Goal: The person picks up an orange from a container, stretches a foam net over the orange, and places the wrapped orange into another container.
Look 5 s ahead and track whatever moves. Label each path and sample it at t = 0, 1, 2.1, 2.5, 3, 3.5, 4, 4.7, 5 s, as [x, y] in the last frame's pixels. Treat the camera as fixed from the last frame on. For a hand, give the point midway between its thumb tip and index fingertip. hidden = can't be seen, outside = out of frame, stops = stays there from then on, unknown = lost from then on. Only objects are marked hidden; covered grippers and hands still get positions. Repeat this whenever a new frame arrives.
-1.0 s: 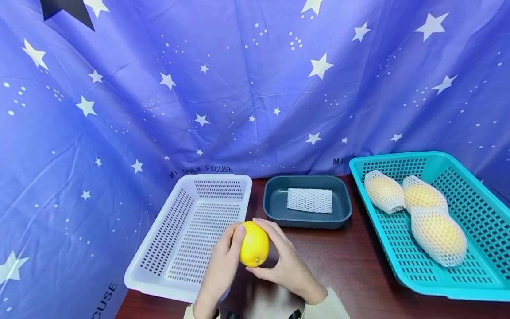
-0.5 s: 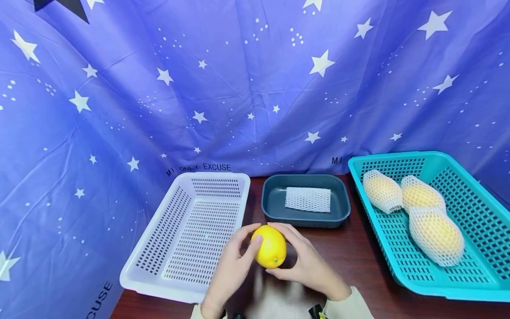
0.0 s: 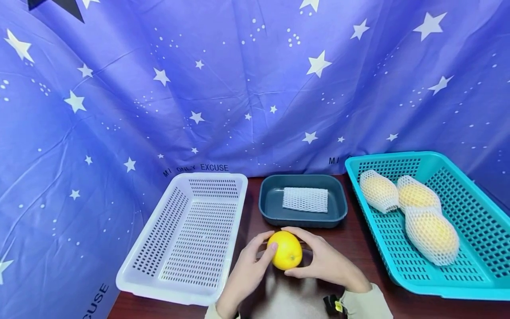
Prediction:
orange: [284, 250] [296, 256] [296, 250] stops
left hand: [282, 238] [305, 255] stops
right hand: [290, 250] [300, 258] [303, 248] [304, 232] [308, 211] [311, 202] [311, 204] [316, 208] [315, 208]

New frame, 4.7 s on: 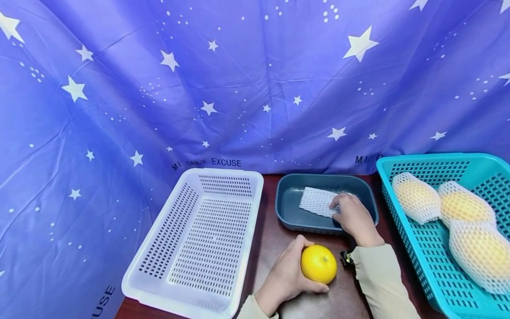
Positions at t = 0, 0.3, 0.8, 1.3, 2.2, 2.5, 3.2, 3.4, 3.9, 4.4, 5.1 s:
orange: [319, 264] [319, 264] [318, 263] [318, 265] [320, 276] [322, 279] [324, 284] [324, 285] [322, 283] [321, 282] [324, 302]
white foam net: [322, 202] [321, 202] [322, 201] [323, 195] [334, 203] [335, 209] [332, 212] [333, 212] [329, 212] [326, 214] [313, 220]
left hand: [328, 269] [328, 269] [328, 268] [329, 268] [330, 271] [330, 272] [330, 275] [330, 277] [328, 274] [328, 268] [332, 247]
right hand: [340, 214] [339, 214] [339, 212] [343, 199] [358, 207] [363, 217] [359, 221] [360, 221] [357, 221] [354, 222] [337, 232]

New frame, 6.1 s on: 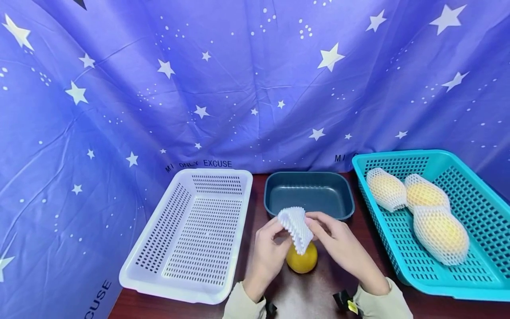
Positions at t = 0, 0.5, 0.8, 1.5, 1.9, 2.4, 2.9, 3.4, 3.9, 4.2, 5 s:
white foam net: [296, 229] [299, 240] [286, 246] [306, 241] [306, 231] [307, 228] [308, 229] [307, 229] [305, 233] [304, 236] [301, 238]
left hand: [306, 228] [307, 230] [302, 224] [300, 223] [299, 223] [298, 224] [298, 229] [300, 234] [296, 240] [293, 242] [288, 248]
right hand: [312, 220] [316, 221] [309, 223] [310, 224] [317, 220] [324, 217] [326, 221] [323, 228] [323, 240] [323, 242] [326, 246]

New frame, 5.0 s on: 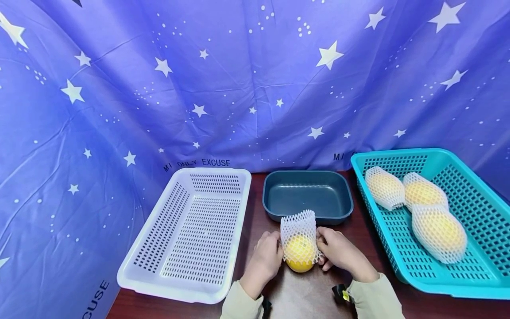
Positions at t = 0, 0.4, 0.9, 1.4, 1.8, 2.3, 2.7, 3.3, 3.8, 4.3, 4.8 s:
orange: [300, 253] [300, 253] [300, 253] [300, 253] [301, 253] [300, 252] [299, 253] [300, 252] [300, 252] [300, 251] [298, 241]
white foam net: [300, 237] [299, 238] [299, 240] [301, 239] [301, 237] [298, 240] [298, 245] [299, 248] [300, 249] [300, 248] [297, 238]
left hand: [287, 247] [287, 249] [288, 251] [292, 244] [306, 245] [305, 253] [302, 260] [301, 263] [300, 262] [298, 261] [300, 251]
right hand: [324, 245] [324, 247] [325, 248] [326, 248] [325, 246] [311, 232] [309, 245] [310, 251] [309, 255] [308, 255] [309, 240]

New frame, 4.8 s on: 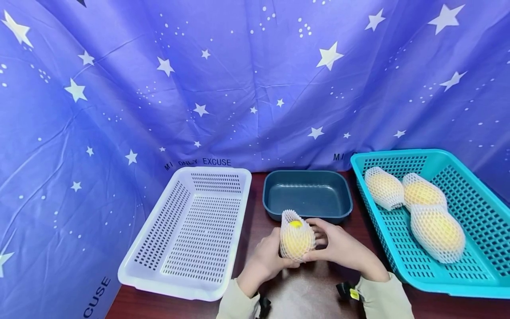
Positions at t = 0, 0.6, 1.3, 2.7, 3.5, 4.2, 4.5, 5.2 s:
orange: [297, 240] [301, 234] [301, 229] [306, 224] [331, 219] [367, 220] [381, 221] [410, 221]
white foam net: [296, 237] [300, 232] [300, 229] [306, 223] [331, 217] [366, 219] [380, 220] [408, 220]
left hand: [299, 250] [299, 244] [301, 233] [303, 226] [329, 219] [359, 222] [370, 222] [380, 229]
right hand: [309, 239] [312, 237] [315, 229] [315, 218] [342, 211] [378, 212] [391, 213] [421, 213]

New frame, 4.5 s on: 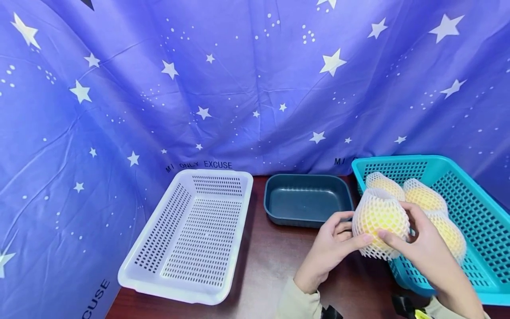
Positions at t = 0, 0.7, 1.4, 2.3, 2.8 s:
orange: [382, 226] [411, 226] [426, 231] [421, 240] [411, 243]
white foam net: [382, 225] [410, 225] [425, 230] [420, 240] [410, 242]
left hand: [372, 226] [382, 234] [400, 250] stops
right hand: [392, 217] [422, 218] [440, 221] [433, 233] [422, 236]

